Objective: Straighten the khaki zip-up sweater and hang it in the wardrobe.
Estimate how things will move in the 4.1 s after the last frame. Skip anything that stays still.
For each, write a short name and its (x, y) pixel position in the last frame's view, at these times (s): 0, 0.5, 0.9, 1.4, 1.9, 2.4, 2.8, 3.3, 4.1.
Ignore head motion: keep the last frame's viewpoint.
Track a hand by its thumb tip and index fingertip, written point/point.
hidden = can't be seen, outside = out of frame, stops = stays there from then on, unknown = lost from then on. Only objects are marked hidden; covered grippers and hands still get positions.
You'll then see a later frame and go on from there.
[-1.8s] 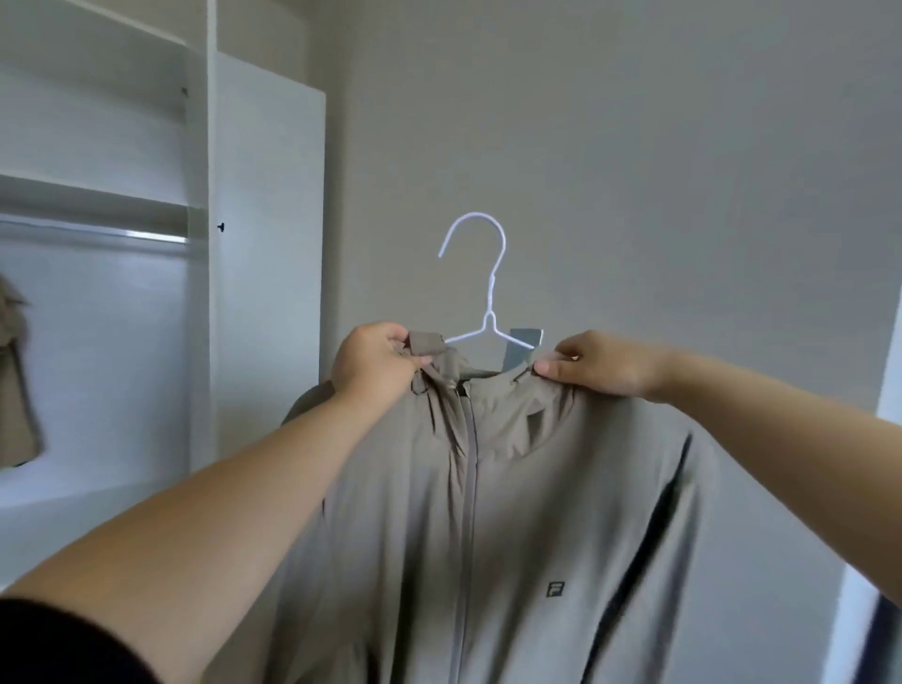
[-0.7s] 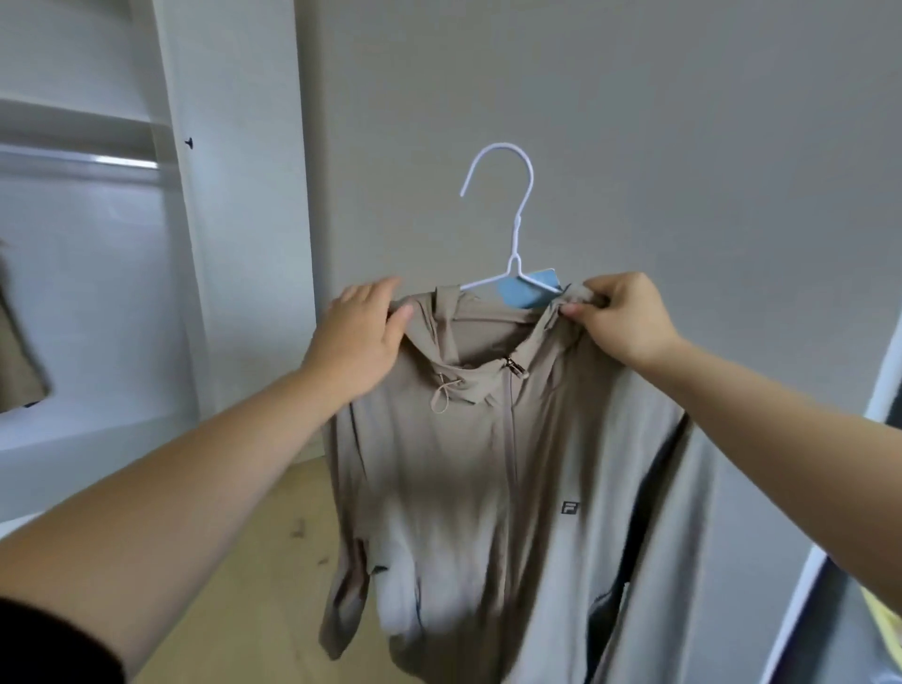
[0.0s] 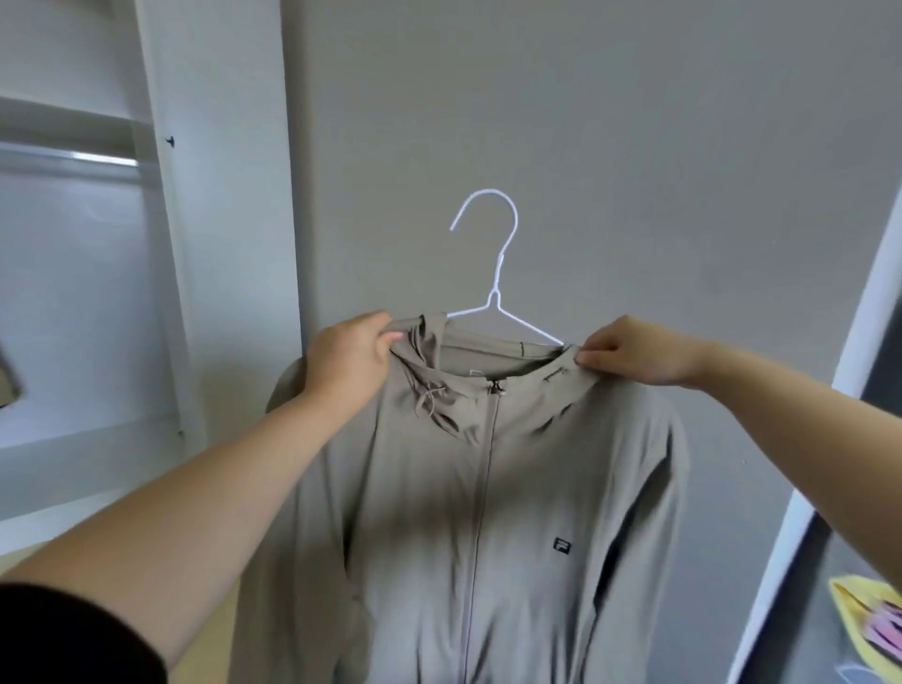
khaki zip-up sweater: (472, 522) (447, 528) (406, 479) (320, 383) (202, 346) (12, 359) outside (10, 330) outside
white wire hanger: (495, 296) (435, 304) (384, 313) (300, 210) (103, 99) outside outside outside outside
left hand: (389, 324)/(374, 339) (345, 348)/(332, 352) (316, 345)/(312, 348) (237, 240)/(242, 245) (86, 179)/(85, 178) outside outside outside outside
right hand: (575, 354)/(595, 371) (528, 346)/(531, 354) (450, 344)/(451, 348) (365, 252)/(372, 259) (170, 159)/(177, 172) outside outside outside outside

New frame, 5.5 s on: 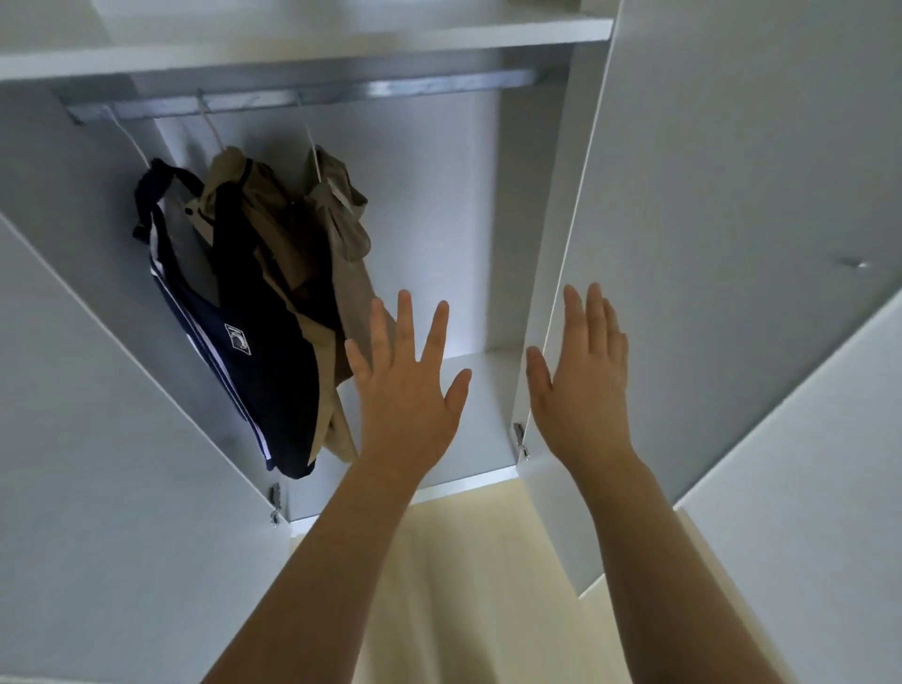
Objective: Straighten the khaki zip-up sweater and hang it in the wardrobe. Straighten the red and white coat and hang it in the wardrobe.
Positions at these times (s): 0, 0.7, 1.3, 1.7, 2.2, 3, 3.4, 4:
left hand: (463, 365)/(433, 302) outside unknown
right hand: (533, 344)/(569, 289) outside unknown

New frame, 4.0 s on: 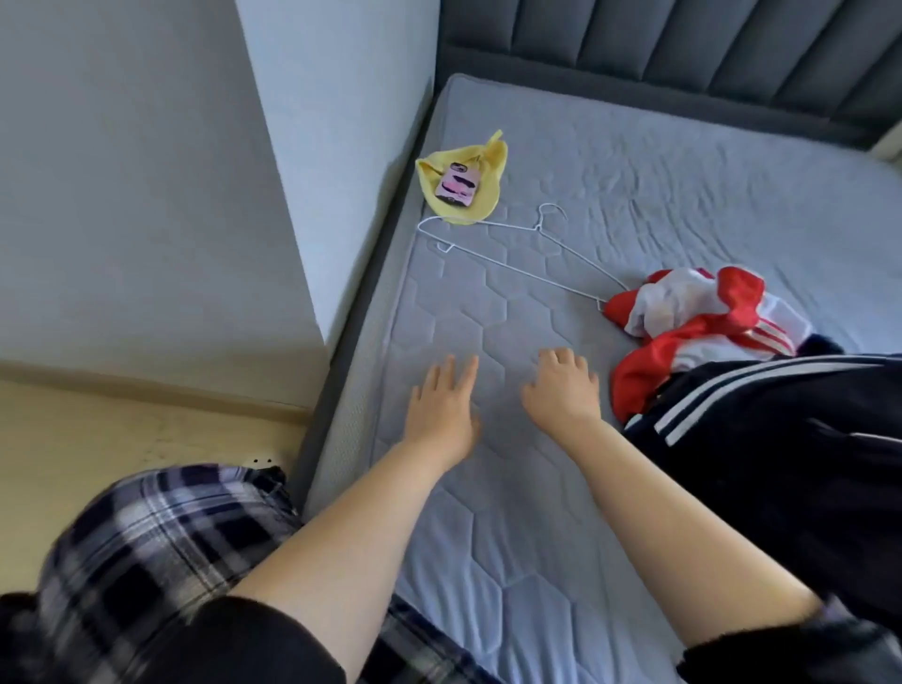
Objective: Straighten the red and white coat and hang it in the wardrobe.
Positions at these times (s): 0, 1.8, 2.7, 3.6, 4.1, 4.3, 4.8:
red and white coat: (700, 327) (442, 373) (428, 374) (439, 380) (439, 396) (436, 397) (429, 400)
left hand: (472, 411)/(469, 350) (294, 347)/(311, 359) (293, 336)/(301, 347) (302, 344)/(337, 326) (368, 414)/(411, 375) (369, 433)/(412, 408) (347, 331)/(347, 325)
right hand: (532, 383)/(544, 360) (446, 358)/(446, 349) (380, 362)/(399, 373) (438, 319)/(423, 296) (402, 302)/(437, 341) (406, 306)/(441, 353) (389, 354)/(408, 365)

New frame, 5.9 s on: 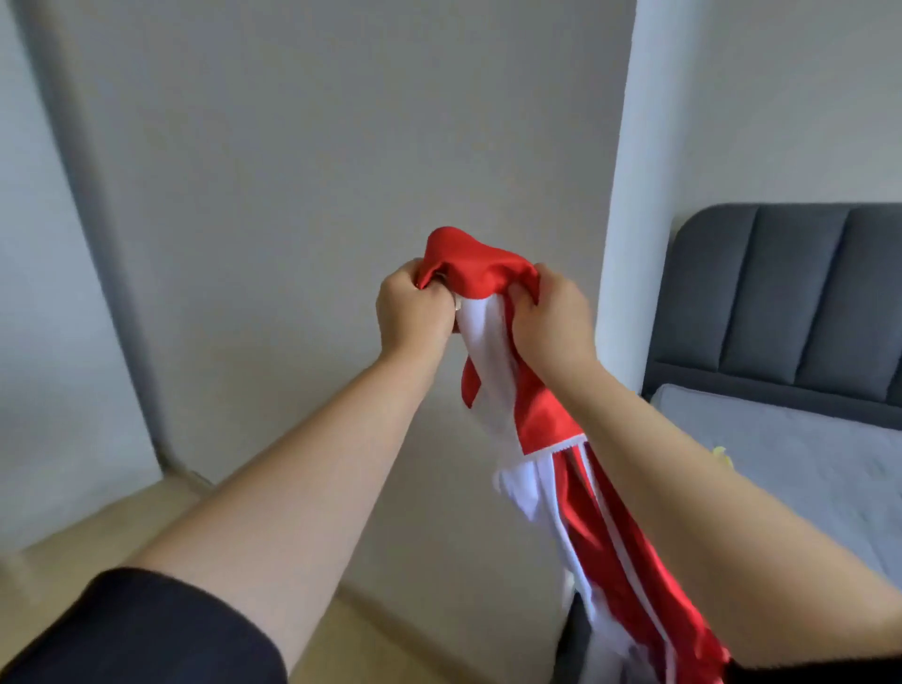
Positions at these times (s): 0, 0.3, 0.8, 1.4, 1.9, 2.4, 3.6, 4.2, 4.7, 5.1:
red and white coat: (543, 437) (371, 316) (235, 331) (315, 406) (320, 389) (311, 410) (497, 318) (857, 557) outside outside
left hand: (435, 294)/(451, 297) (220, 154)/(246, 158) (94, 132)/(108, 157) (221, 258)/(227, 263) (211, 189)/(194, 185) (199, 225)/(197, 235) outside (713, 168)/(656, 162) (646, 510)/(641, 514) (684, 520)/(669, 488)
right hand: (517, 279)/(511, 296) (401, 157)/(413, 151) (346, 140)/(351, 148) (384, 230)/(379, 235) (389, 194)/(403, 203) (415, 257)/(393, 259) outside/(681, 8) outside (807, 530)/(826, 536) (765, 524)/(776, 503)

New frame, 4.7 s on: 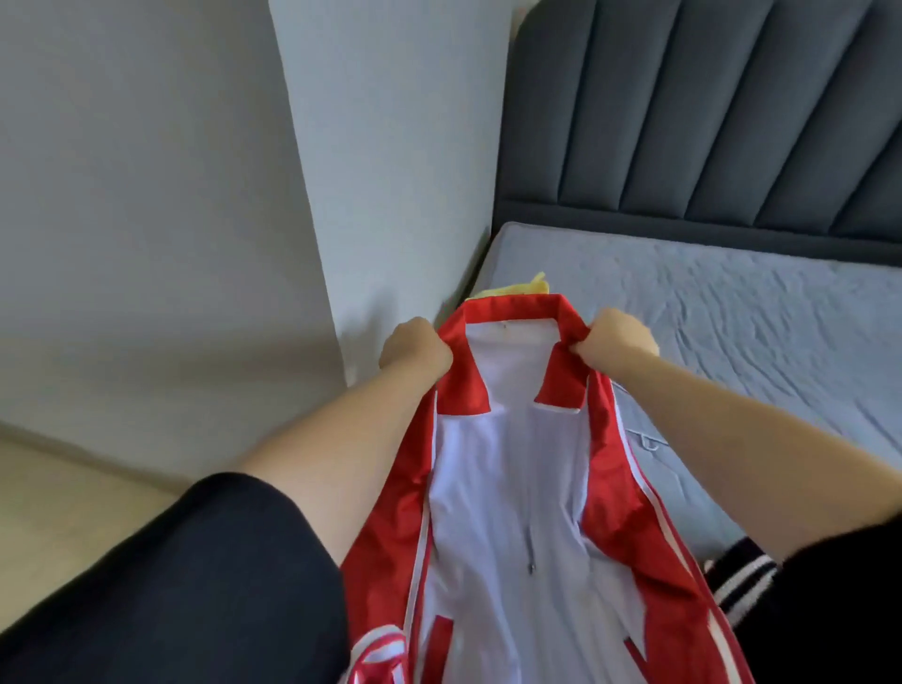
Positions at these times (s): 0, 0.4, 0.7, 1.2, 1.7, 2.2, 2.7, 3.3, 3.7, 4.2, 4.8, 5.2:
red and white coat: (514, 515) (520, 503) (522, 529) (517, 538) (506, 536) (499, 567) (503, 610) (500, 589) (486, 598) (489, 608) (499, 600) (503, 619)
left hand: (431, 353)/(430, 358) (478, 356)/(471, 328) (429, 500)/(434, 461) (298, 498)/(298, 497) (405, 511)/(390, 535) (387, 597)/(380, 624) outside outside outside outside outside/(473, 661) outside/(476, 647)
right hand: (577, 343)/(592, 346) (552, 346)/(565, 325) (476, 490)/(494, 461) (473, 497)/(493, 466) (475, 496)/(494, 467) (463, 576)/(481, 536) outside outside outside outside outside/(686, 679) (770, 473)/(823, 442)

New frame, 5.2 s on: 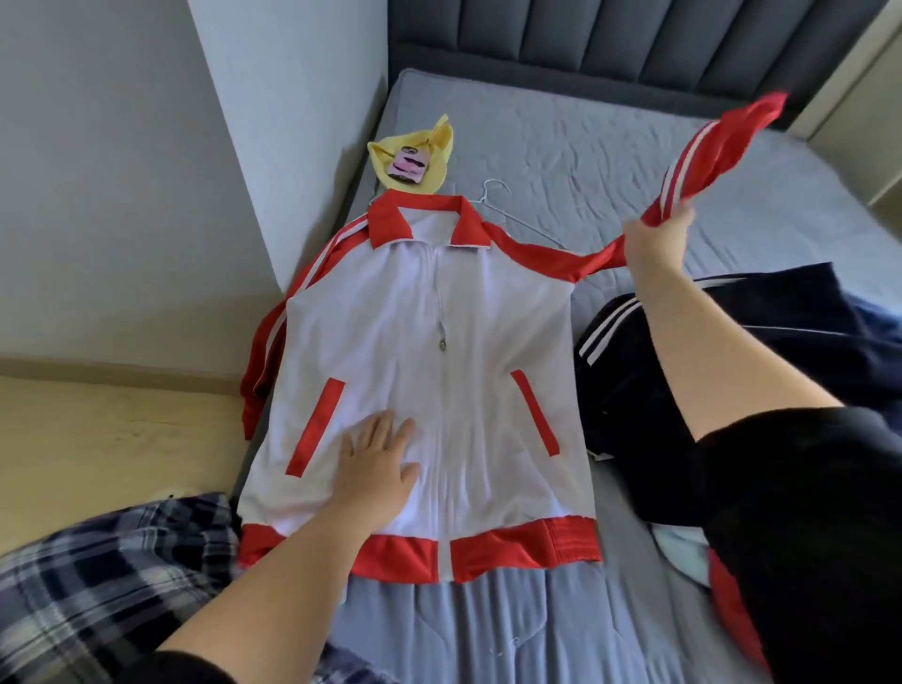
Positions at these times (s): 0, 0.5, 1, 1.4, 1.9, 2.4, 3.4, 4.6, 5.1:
red and white coat: (430, 381) (435, 377) (434, 380) (436, 384) (440, 385) (438, 389) (436, 363) (434, 358) (438, 365)
white wire hanger: (503, 214) (503, 214) (503, 214) (503, 214) (503, 214) (503, 214) (503, 214) hidden (494, 195)
left hand: (415, 456)/(409, 410) (412, 457)/(408, 413) (412, 460)/(410, 416) (423, 468)/(423, 417) (387, 454)/(380, 415) (373, 392)/(363, 359) (435, 306)/(415, 279) (434, 309)/(415, 280) (415, 295)/(417, 281)
right hand: (631, 231)/(669, 206) (549, 395)/(563, 381) (572, 462)/(587, 446) (563, 476)/(567, 436) (482, 447)/(482, 406) (477, 379)/(487, 355) (490, 277)/(490, 286) unknown

